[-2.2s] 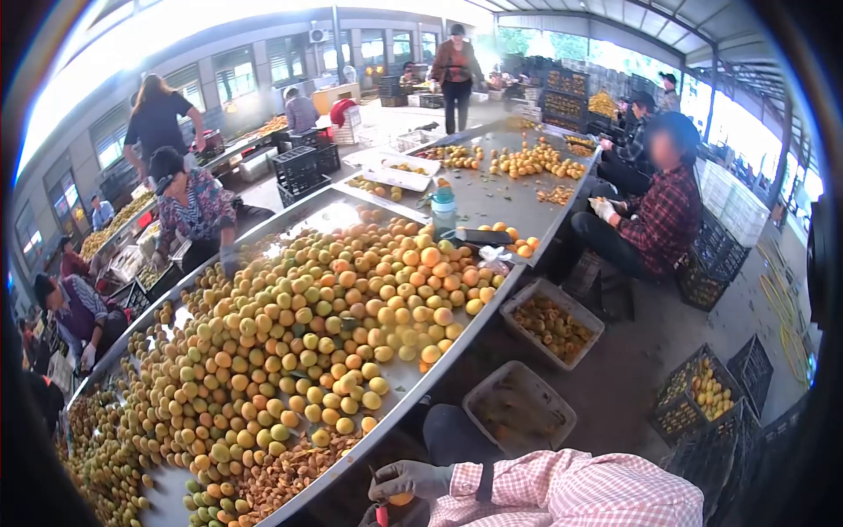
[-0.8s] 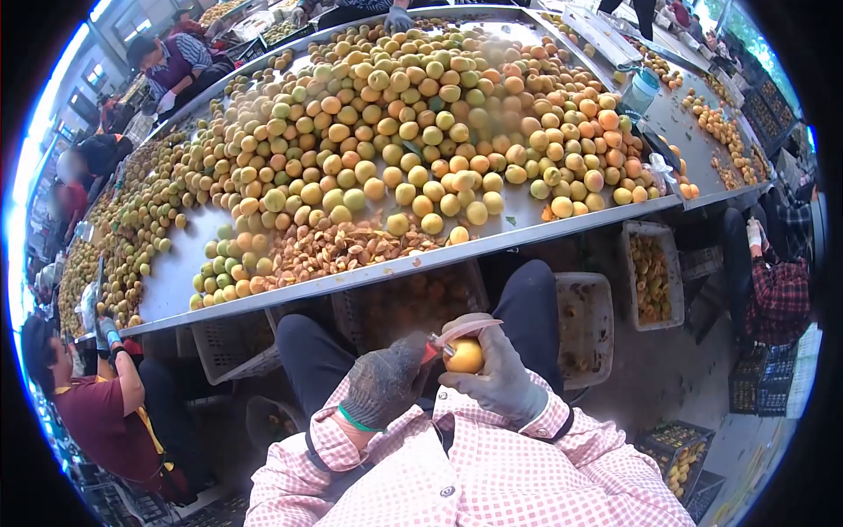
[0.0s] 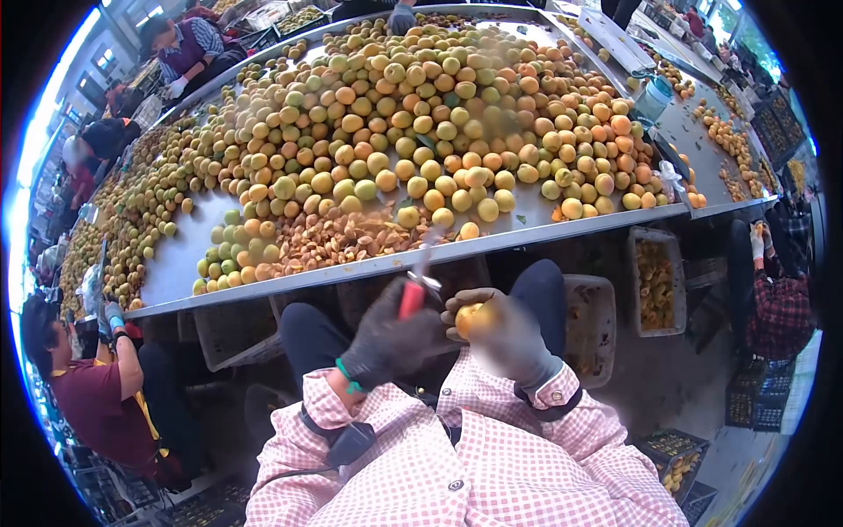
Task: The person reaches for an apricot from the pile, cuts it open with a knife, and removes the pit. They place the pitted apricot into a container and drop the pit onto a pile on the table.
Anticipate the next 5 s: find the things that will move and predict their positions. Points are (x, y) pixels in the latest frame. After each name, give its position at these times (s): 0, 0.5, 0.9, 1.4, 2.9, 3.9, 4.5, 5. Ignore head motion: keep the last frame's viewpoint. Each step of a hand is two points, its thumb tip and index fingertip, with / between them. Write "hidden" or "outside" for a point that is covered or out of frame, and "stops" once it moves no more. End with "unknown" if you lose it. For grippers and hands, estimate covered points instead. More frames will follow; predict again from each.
red-handled curved knife: (418, 281) (433, 331) (433, 348) (433, 337) (427, 333) (432, 313) (424, 317) (387, 300)
yellow-orange apricot: (476, 320) (482, 313) (471, 323) (463, 319) (467, 311) (469, 292) (452, 283) (455, 295)
left hand: (434, 316)/(434, 295) (434, 349)/(431, 328) (428, 361)/(426, 344) (424, 351)/(428, 328) (432, 350)/(427, 329) (429, 336)/(423, 317) (421, 333)/(416, 317) (417, 326)/(409, 312)
right hand: (471, 322)/(465, 294) (468, 336)/(473, 284) (456, 354)/(461, 299) (454, 342)/(459, 291) (445, 336)/(460, 285) (443, 312)/(459, 271) (464, 292)/(435, 268) (476, 274)/(449, 266)

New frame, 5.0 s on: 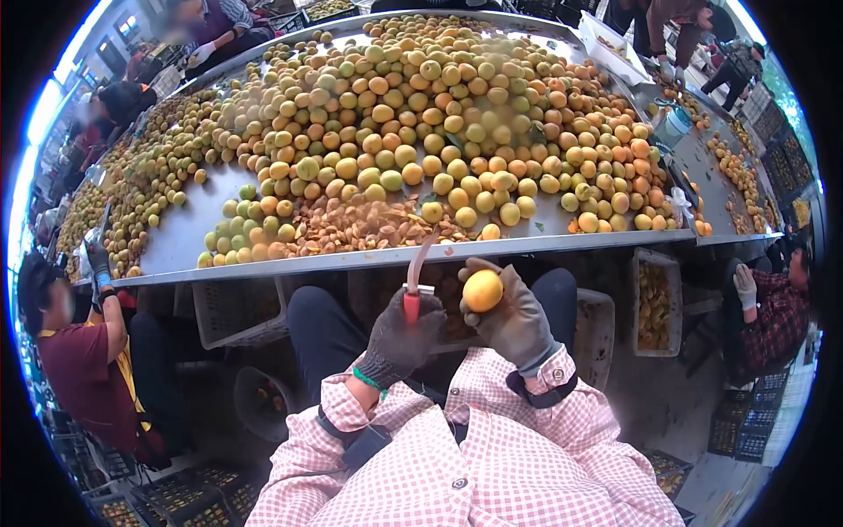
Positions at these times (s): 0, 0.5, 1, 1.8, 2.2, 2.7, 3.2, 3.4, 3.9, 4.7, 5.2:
red-handled curved knife: (412, 290) (460, 300) (423, 284) (420, 280) (400, 269) (393, 270) (421, 270) (410, 261) (396, 278) (386, 281) (409, 283)
yellow-orange apricot: (482, 290) (462, 326) (452, 307) (449, 303) (425, 289) (472, 333) (457, 364) (464, 350) (470, 343) (465, 351) (468, 352)
left hand: (440, 318)/(432, 304) (480, 351)/(462, 279) (467, 317)/(455, 285) (461, 310)/(459, 281) (394, 283)/(432, 279) (427, 285)/(437, 273) (459, 293)/(464, 273) (444, 275)/(432, 251) (434, 270)/(445, 269) (419, 271)/(435, 274) (449, 280)/(459, 282)
right hand: (505, 271)/(478, 262) (457, 313)/(450, 299) (477, 282)/(469, 296) (479, 286)/(464, 298) (480, 272)/(464, 268) (463, 329)/(452, 322) (445, 337)/(432, 339) (449, 338)/(446, 338) (451, 337)/(454, 329) (443, 361)/(449, 334) (446, 364)/(447, 339)

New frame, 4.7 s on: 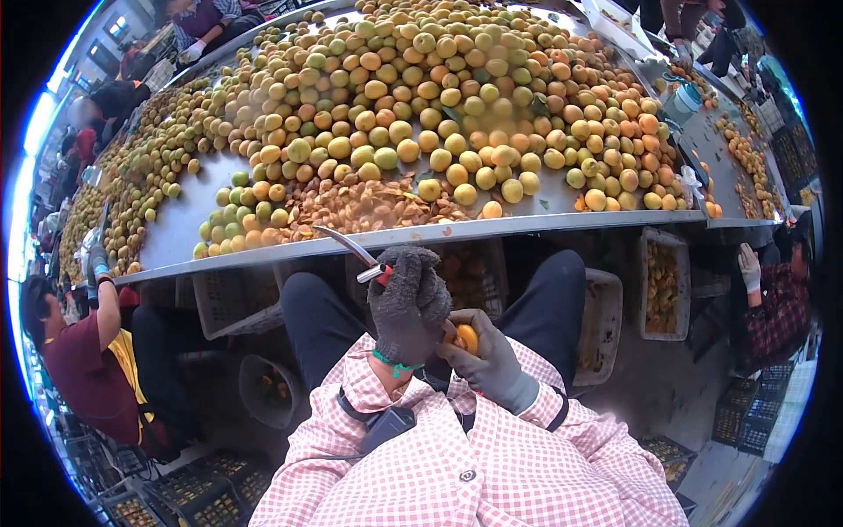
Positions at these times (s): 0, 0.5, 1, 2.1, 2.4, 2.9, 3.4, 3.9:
red-handled curved knife: (374, 269) (398, 270) (400, 273) (426, 269) (394, 267) (404, 272) (381, 243) (300, 260)
yellow-orange apricot: (464, 340) (466, 341) (459, 356) (459, 340) (458, 343) (458, 349) (463, 332) (421, 272)
brown apricot pit: hidden hidden hidden hidden hidden hidden (448, 313) (371, 319)
left hand: (409, 256)/(428, 259) (442, 267)/(454, 268) (446, 275)/(455, 277) (461, 270)/(464, 271) (440, 263)/(447, 266) (440, 263)/(449, 271) (420, 233)/(433, 241) (326, 246)/(341, 253)
right hand: (439, 351)/(446, 321) (442, 355)/(444, 327) (437, 364)/(445, 332) (446, 339)/(443, 323) (441, 346)/(446, 315) (439, 364)/(442, 336) (464, 320)/(454, 305) (421, 247)/(417, 256)

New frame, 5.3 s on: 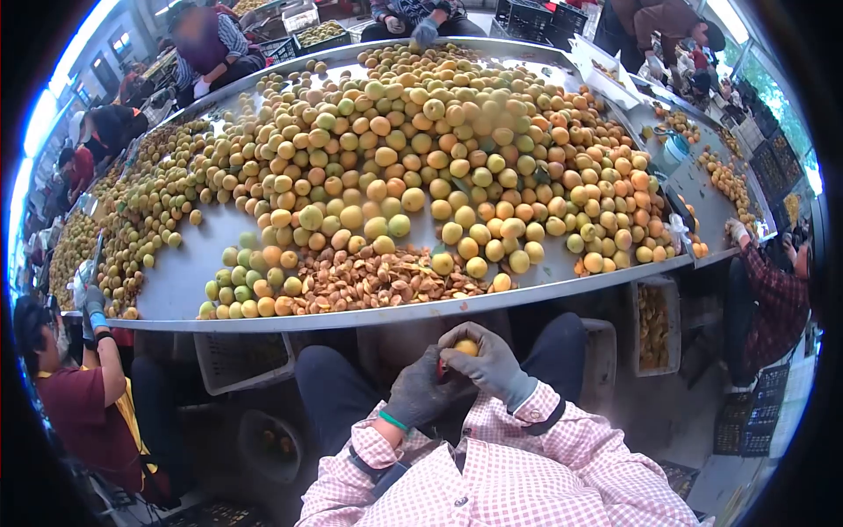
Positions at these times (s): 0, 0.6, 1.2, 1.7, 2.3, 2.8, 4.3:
red-handled curved knife: (440, 368) (473, 388) (477, 390) (492, 402) (492, 407) (494, 413) (479, 400)
yellow-orange apricot: (465, 350) (498, 398) (506, 404) (517, 414) (532, 414) (529, 416) (539, 395)
left hand: (462, 375)/(450, 354) (477, 403)/(473, 380) (489, 420)/(480, 395) (488, 416)/(485, 398) (503, 430)/(493, 413) (491, 428)/(494, 404) (464, 412)/(477, 387)
right hand: (442, 357)/(443, 339) (472, 414)/(481, 385) (481, 414)/(493, 393) (487, 431)/(495, 407) (506, 446)/(509, 407) (499, 442)/(513, 407) (517, 408)/(528, 376)

